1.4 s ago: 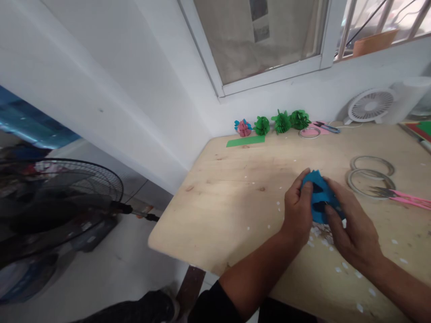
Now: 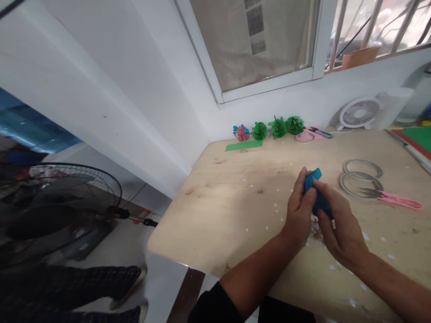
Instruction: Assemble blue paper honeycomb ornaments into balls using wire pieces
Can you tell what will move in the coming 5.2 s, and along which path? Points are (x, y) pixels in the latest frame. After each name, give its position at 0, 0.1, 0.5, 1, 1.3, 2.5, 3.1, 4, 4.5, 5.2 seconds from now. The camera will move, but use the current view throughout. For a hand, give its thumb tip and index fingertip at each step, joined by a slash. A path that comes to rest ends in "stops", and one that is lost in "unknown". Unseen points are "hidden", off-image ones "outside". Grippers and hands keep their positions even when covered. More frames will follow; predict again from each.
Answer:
blue paper honeycomb ornament: (317, 191) (316, 191) (316, 194) (317, 198) (321, 199) (325, 195) (319, 191) (309, 184) (318, 186) (316, 187)
left hand: (315, 189)/(307, 170) (318, 190)/(307, 170) (317, 188)/(306, 175) (320, 191)/(313, 176) (323, 198)/(318, 174) (341, 209)/(309, 173) (334, 204)/(301, 174) (319, 198)/(294, 166) (308, 186)/(294, 167) (303, 180)/(299, 174)
right hand: (318, 211)/(319, 185) (317, 211)/(319, 184) (315, 212)/(318, 184) (320, 194)/(325, 170) (316, 194)/(320, 172) (329, 185)/(322, 175) (327, 185)/(321, 173) (314, 192)/(308, 187) (323, 187)/(319, 184) (327, 182)/(317, 183)

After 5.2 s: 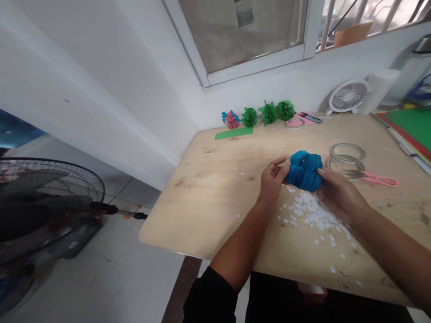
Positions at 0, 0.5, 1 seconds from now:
left hand: (292, 165)/(288, 159) (292, 166)/(291, 164) (293, 165)/(292, 170)

